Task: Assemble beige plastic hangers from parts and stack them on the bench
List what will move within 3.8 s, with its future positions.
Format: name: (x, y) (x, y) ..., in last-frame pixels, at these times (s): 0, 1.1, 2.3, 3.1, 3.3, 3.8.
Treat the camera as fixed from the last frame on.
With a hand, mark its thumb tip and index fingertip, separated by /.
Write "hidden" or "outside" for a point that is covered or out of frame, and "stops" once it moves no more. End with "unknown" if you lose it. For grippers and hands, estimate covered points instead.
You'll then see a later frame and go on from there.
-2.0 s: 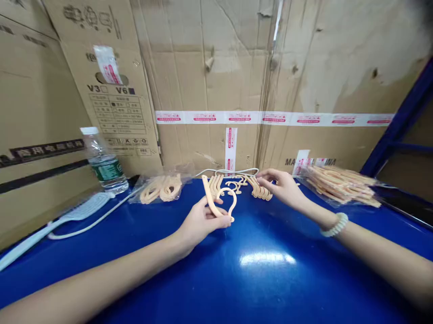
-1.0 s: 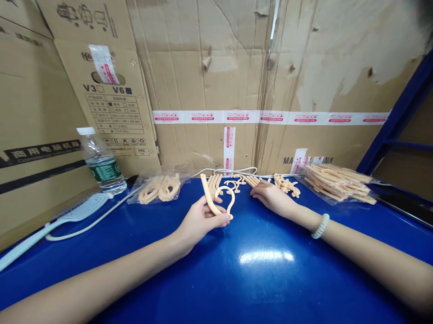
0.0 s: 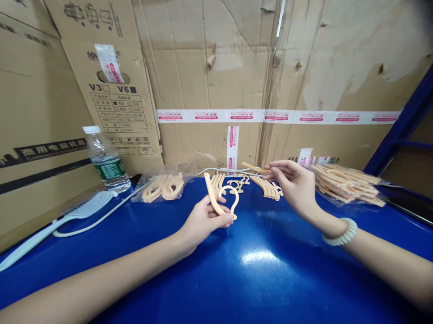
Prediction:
beige hanger hook with one arm: (218, 209) (218, 206) (218, 206) (217, 211) (209, 205) (226, 218)
beige plastic hanger arm: (257, 169) (250, 186) (250, 199) (257, 199) (253, 207) (263, 215)
left hand: (237, 216)/(225, 202) (237, 219)/(224, 203) (237, 222)/(223, 208) (236, 218)/(222, 209) (230, 210)/(214, 204) (215, 218)/(211, 215)
right hand: (270, 167)/(269, 167) (242, 207)/(244, 202) (237, 225)/(236, 217) (239, 220)/(242, 213) (265, 209)/(261, 204) (279, 212)/(277, 211)

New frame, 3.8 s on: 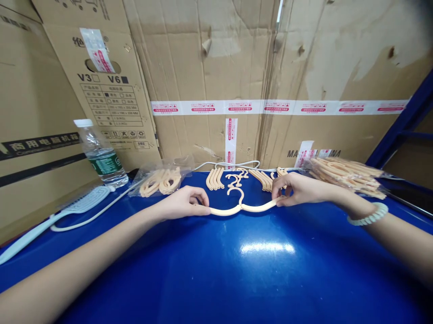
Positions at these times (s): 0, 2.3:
right hand: (277, 205)/(274, 205) (282, 221)/(285, 213)

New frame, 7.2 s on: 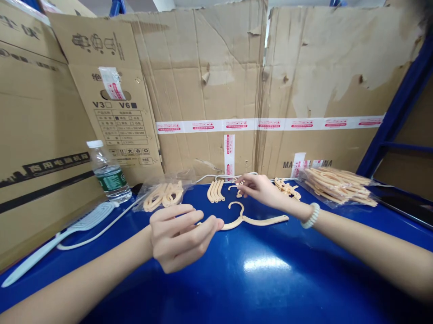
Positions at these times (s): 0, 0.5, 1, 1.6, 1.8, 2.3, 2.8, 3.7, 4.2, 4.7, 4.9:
beige plastic hanger hook: (235, 186) (252, 196) (258, 190) (268, 188) (267, 189) (263, 190) (264, 204) (258, 209) (261, 212) (260, 212) (257, 211)
beige plastic hanger arm: (210, 193) (210, 193) (210, 193) (212, 190) (212, 191) (230, 193) (225, 213) (228, 240) (233, 250) (227, 225) (226, 221)
left hand: (215, 223)/(211, 234) (214, 232)/(210, 245) (212, 198)/(211, 202) (209, 198)/(211, 201) (208, 199)/(212, 204) (228, 210)/(234, 210) (240, 228)/(233, 220) (248, 242)/(240, 240) (251, 249)/(245, 248) (246, 236)/(236, 233) (248, 238)/(239, 227)
right hand: (237, 186)/(236, 187) (253, 202)/(251, 197) (257, 206)/(255, 201) (264, 204)/(260, 199) (268, 201)/(263, 200) (261, 210)/(262, 204) (254, 227)/(252, 225) (253, 230)/(256, 233) (253, 232)/(259, 238) (250, 232)/(254, 235) (250, 233)/(253, 236)

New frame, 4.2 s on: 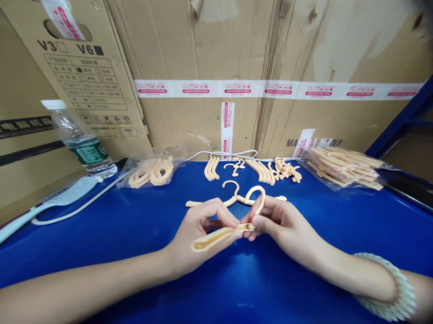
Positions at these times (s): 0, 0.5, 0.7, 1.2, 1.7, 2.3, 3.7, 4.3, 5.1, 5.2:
beige plastic hanger hook: (259, 196) (257, 195) (254, 194) (226, 191) (235, 185) (232, 182) (218, 197) hidden hidden hidden
beige plastic hanger arm: (221, 235) (216, 207) (216, 203) (207, 203) (205, 200) (200, 198) (202, 203) (206, 208) (207, 201) (208, 201)
beige plastic hanger arm: (256, 169) (256, 169) (256, 169) (256, 169) (254, 169) (255, 168) (259, 191) (254, 193) (258, 201) (260, 202)
left hand: (242, 234)/(235, 233) (238, 219)/(227, 215) (240, 222)/(231, 209) (241, 219)/(235, 219) (239, 214)/(234, 214) (235, 211)/(230, 212) (239, 223)/(232, 214) (243, 231)/(234, 223) (239, 229)/(230, 218) (239, 228)/(229, 217)
right hand: (246, 217)/(252, 222) (243, 217)/(247, 218) (242, 218)/(246, 219) (259, 182)/(255, 178) (263, 180)/(255, 182) (270, 167)/(271, 166) (247, 210)/(245, 200) (243, 217)/(240, 206) (239, 230)/(234, 220) (239, 231)/(234, 221)

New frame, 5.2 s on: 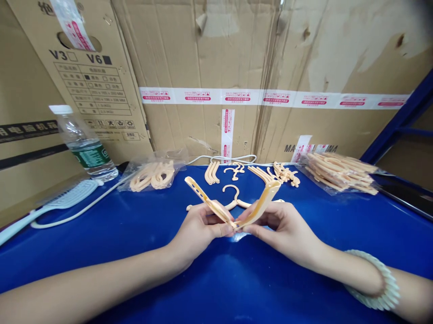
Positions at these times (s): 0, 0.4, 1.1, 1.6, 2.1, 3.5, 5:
beige plastic hanger hook: hidden (226, 195) (239, 182) (237, 189) stops
left hand: (241, 230)/(230, 220) (243, 226)/(231, 219) (203, 204)/(198, 202) (201, 211)/(198, 208) (207, 203)/(206, 201) (206, 200)/(207, 201) (207, 213)/(208, 219)
right hand: (241, 233)/(236, 224) (241, 226)/(242, 215) (273, 211)/(272, 207) (268, 199)/(263, 195) (325, 199)/(316, 197) (321, 211)/(323, 214) (278, 172)/(277, 175)

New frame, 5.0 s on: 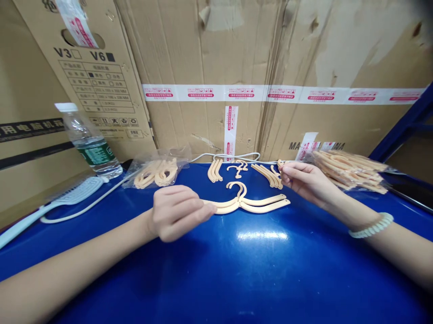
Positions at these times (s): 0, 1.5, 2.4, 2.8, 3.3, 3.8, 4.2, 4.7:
beige plastic hanger hook: (235, 170) (235, 170) (235, 170) (235, 170) (232, 167) (247, 158) (251, 170) (244, 185)
beige plastic hanger arm: (210, 171) (210, 171) (210, 171) (210, 171) (205, 170) (203, 170) (205, 153) (207, 179)
left hand: (211, 210)/(211, 216) (221, 247)/(220, 282) (214, 204)/(220, 205) (210, 180)/(207, 186) (199, 180)/(210, 179) (200, 181)/(205, 186) (209, 178)/(213, 180) (230, 200)/(215, 187)
right hand: (283, 169)/(281, 172) (280, 173)/(281, 176) (276, 172)/(275, 175) (250, 179)/(246, 176) (237, 176)/(234, 179) (258, 158)/(255, 157) (260, 180)/(254, 174) (256, 193)/(247, 192)

